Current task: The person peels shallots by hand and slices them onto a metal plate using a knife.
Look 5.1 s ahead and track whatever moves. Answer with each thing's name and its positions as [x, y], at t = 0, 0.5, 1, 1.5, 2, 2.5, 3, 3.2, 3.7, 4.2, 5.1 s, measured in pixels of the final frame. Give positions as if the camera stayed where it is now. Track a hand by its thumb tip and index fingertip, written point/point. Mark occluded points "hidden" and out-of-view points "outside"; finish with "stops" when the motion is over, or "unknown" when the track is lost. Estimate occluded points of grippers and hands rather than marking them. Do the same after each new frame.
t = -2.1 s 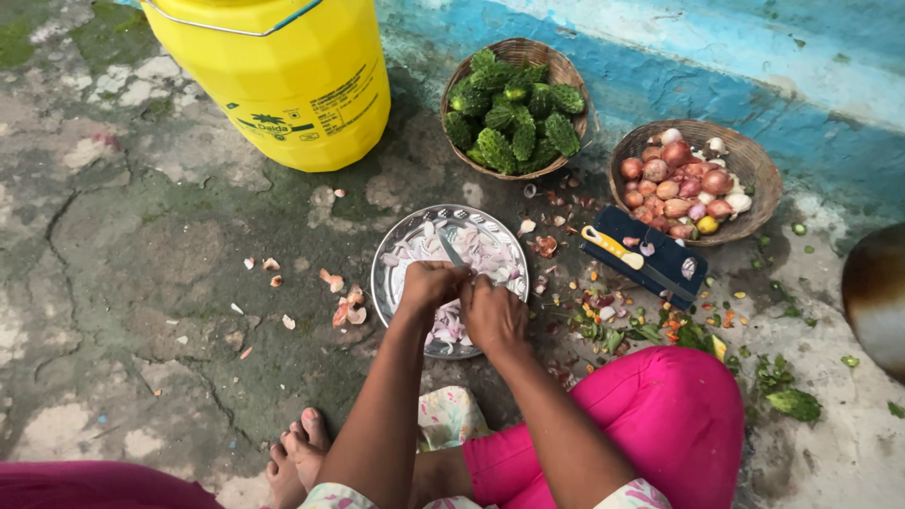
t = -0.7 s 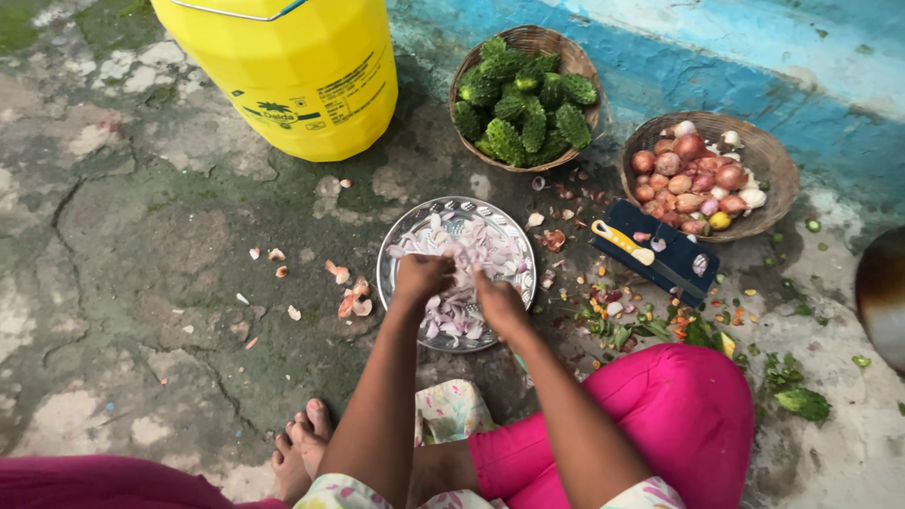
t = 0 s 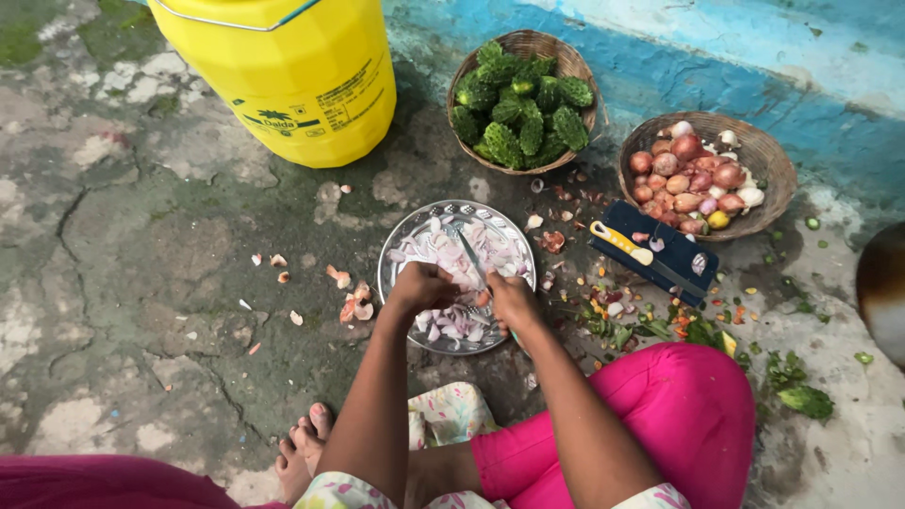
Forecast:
knife with green handle: [485, 284] [484, 279] [485, 266] [490, 254] [480, 254] [474, 251] [471, 252] [468, 256] [469, 258] [476, 257] [466, 259]
small peeled shallot piece: [460, 290] [466, 271] [466, 260] [467, 256] [477, 267] hidden hidden hidden hidden [478, 277] hidden
left hand: [460, 286]/[452, 288] [460, 264]/[463, 266] [454, 260]/[463, 252] [460, 254]/[470, 268] [482, 258]/[478, 270] [484, 255]/[485, 260] [484, 260]/[469, 273] [485, 260]/[467, 279] [488, 255]/[466, 276] [478, 256]/[474, 273] [476, 259]/[466, 284]
right hand: [491, 268]/[483, 302] [480, 268]/[478, 297] [461, 274]/[491, 288] [467, 259]/[498, 281] [472, 276]/[489, 276] [474, 271]/[480, 283] [475, 282]/[479, 290] [474, 285]/[479, 290] [476, 295]/[479, 286] [465, 285]/[491, 277] [476, 292]/[488, 286]

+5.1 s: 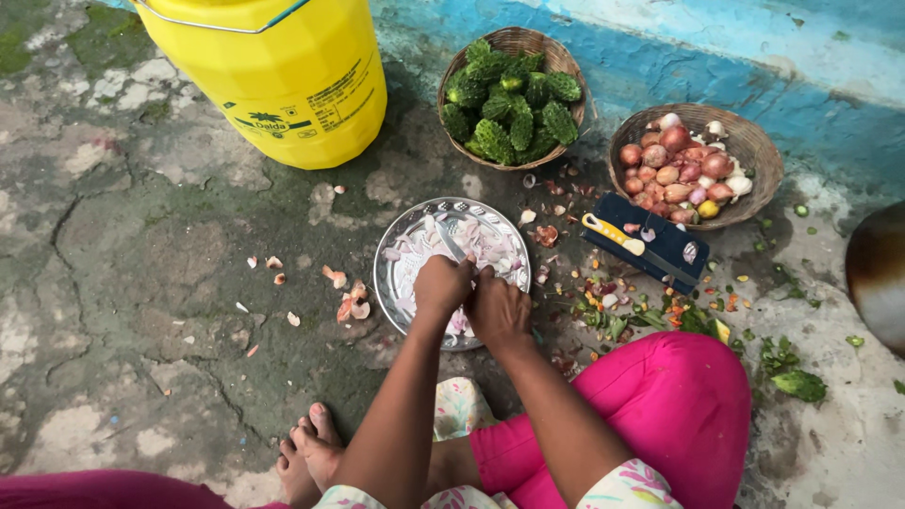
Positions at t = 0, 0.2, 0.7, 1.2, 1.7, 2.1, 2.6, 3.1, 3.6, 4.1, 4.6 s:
knife with green handle: [462, 259] [456, 262] [488, 309] [522, 286] [558, 261] [626, 274] [709, 279] [778, 187] [735, 151] [740, 184] [738, 245]
whole shallot: [717, 165] [717, 165] [717, 165] [717, 165] [717, 165] [717, 165] [717, 165] [717, 165] [707, 163] [671, 193] [670, 221]
left hand: [472, 258]/[462, 283] [470, 260]/[451, 279] [445, 257]/[449, 247] [449, 268]/[456, 254] [481, 290]/[484, 249] [448, 257]/[454, 235] [520, 280]/[522, 281] [607, 194]/[649, 126] [616, 163]/[632, 145] [700, 194]/[697, 163] [642, 208]/[648, 205]
right hand: [473, 291]/[485, 285] [470, 294]/[470, 296] [473, 274]/[478, 305] [519, 288]/[531, 284] [553, 276]/[564, 271] [600, 243]/[599, 241] [707, 225]/[713, 226] [747, 186]/[748, 177] [714, 163]/[736, 151] [693, 194]/[715, 156] [707, 238]/[700, 203]

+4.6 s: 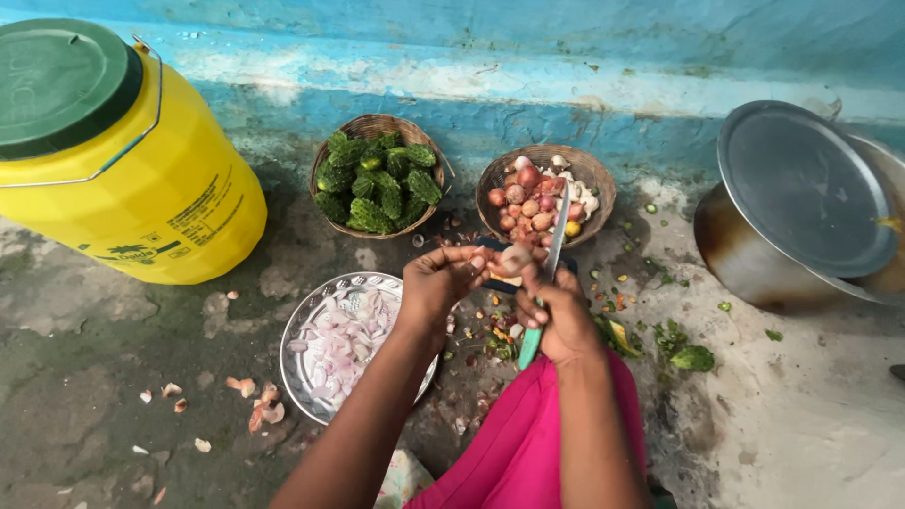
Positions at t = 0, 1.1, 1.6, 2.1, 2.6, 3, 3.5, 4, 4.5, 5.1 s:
knife with green handle: [549, 276] [567, 327] [528, 305] [495, 302] [494, 288] [487, 288] [484, 280] [552, 305] [495, 297] [465, 294]
whole shallot: [515, 260] [508, 276] [491, 283] [470, 287] [473, 281] [473, 283] [468, 277] [465, 272] [457, 274] [437, 272]
left hand: [473, 260]/[479, 256] [508, 283]/[512, 276] [481, 286]/[492, 266] [457, 286]/[473, 293] [466, 280]/[478, 284] [464, 283]/[476, 283] [465, 276]/[466, 277] [460, 287]/[462, 251] [443, 279]/[458, 260] [429, 275]/[440, 252]
right hand: [521, 276]/[515, 247] [543, 287]/[544, 283] [511, 302]/[506, 281] [468, 298]/[492, 276] [478, 292]/[499, 276] [479, 289]/[487, 279] [481, 283]/[478, 284] [522, 298]/[543, 284] [468, 305]/[469, 288] [464, 300]/[458, 293]

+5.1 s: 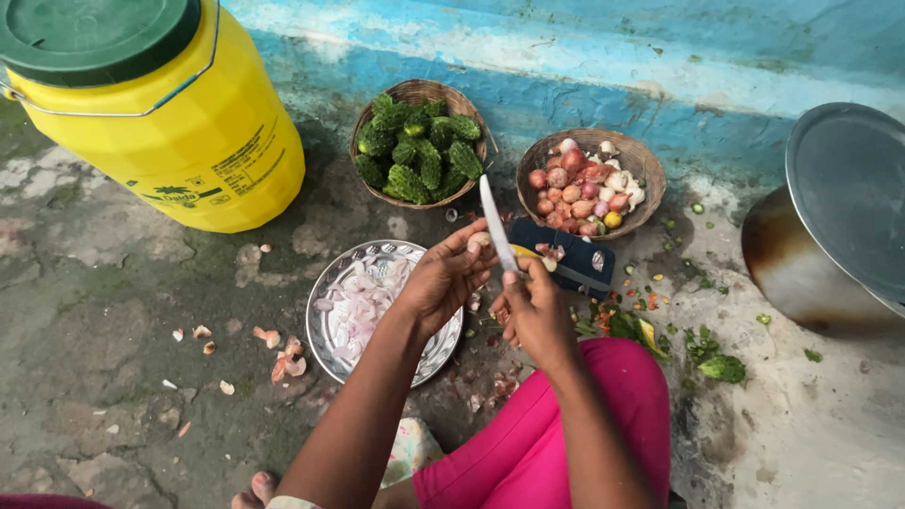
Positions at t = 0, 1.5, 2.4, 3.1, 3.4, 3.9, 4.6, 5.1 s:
knife with green handle: [511, 269] [501, 266] [607, 269] [531, 265] [524, 267] [577, 259] [574, 264] [568, 269]
whole shallot: [481, 245] [491, 267] [501, 248] [507, 252] [501, 254] [498, 243] [517, 260] [509, 254]
left hand: [477, 246]/[488, 224] [494, 264]/[506, 265] [487, 253]/[497, 235] [496, 251]/[513, 243] [494, 250]/[506, 242] [480, 240]/[493, 233] [504, 269]/[511, 242] [493, 261]/[507, 235]
right hand: [510, 274]/[503, 266] [502, 269]/[498, 307] [573, 266]/[598, 271] [512, 265]/[518, 268] [510, 266]/[503, 270] [566, 264]/[554, 279] [539, 270]/[540, 261] [542, 278]/[542, 280]

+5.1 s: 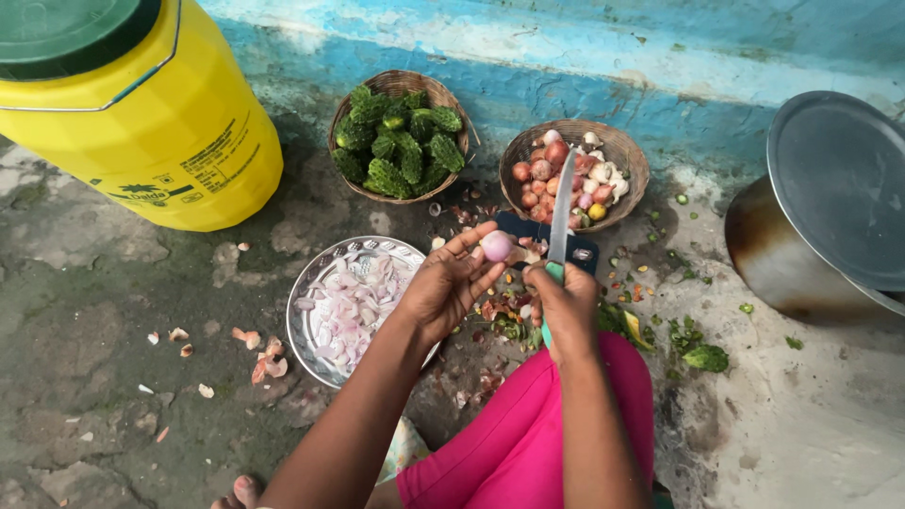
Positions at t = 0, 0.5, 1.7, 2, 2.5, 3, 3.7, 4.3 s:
whole shallot: [496, 246] [495, 247] [502, 257] [505, 264] [507, 265] [505, 264] [497, 263] [497, 263]
left hand: [480, 253]/[494, 227] [484, 248]/[493, 232] [496, 267]/[504, 234] [502, 273]/[508, 245] [502, 274]/[511, 248] [493, 264]/[509, 251] [485, 265]/[500, 243] [488, 267]/[496, 246]
right hand: [529, 270]/[529, 272] [525, 265]/[529, 256] [529, 268]/[537, 250] [516, 269]/[518, 255] [518, 270]/[525, 259] [514, 272]/[523, 251] [515, 269]/[517, 261] [514, 278]/[514, 280]

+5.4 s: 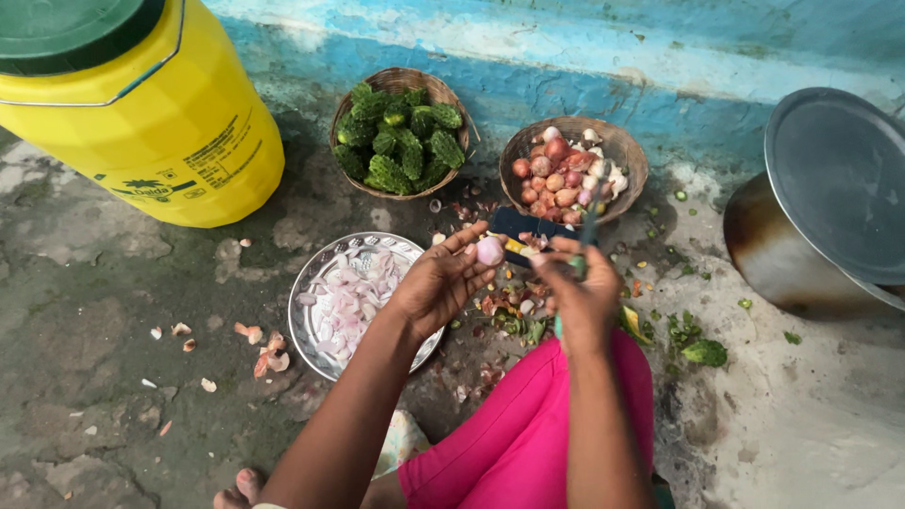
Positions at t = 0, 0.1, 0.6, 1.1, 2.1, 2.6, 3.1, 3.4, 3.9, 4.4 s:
knife with green handle: [580, 259] [560, 246] [558, 249] [543, 256] [515, 264] [590, 300] [544, 260] [484, 264] [468, 249] [421, 259]
whole shallot: [489, 250] [492, 252] [498, 263] [494, 266] [487, 251] [493, 260] [472, 256] [454, 246] [449, 251] [411, 269]
left hand: [473, 252]/[486, 225] [476, 247]/[486, 225] [479, 255]/[494, 235] [478, 259]/[490, 241] [474, 245]/[489, 235] [473, 248]/[494, 241] [460, 257]/[464, 222] [439, 244]/[455, 225] [432, 238]/[446, 243] [416, 261]/[416, 265]
right hand: [538, 262]/[555, 244] [517, 265]/[532, 243] [522, 258]/[524, 254] [507, 267]/[511, 253] [503, 267]/[512, 267] [582, 270]/[607, 246] [517, 270]/[529, 253] [440, 285]/[480, 277] [433, 264]/[469, 260] [416, 283]/[424, 290]

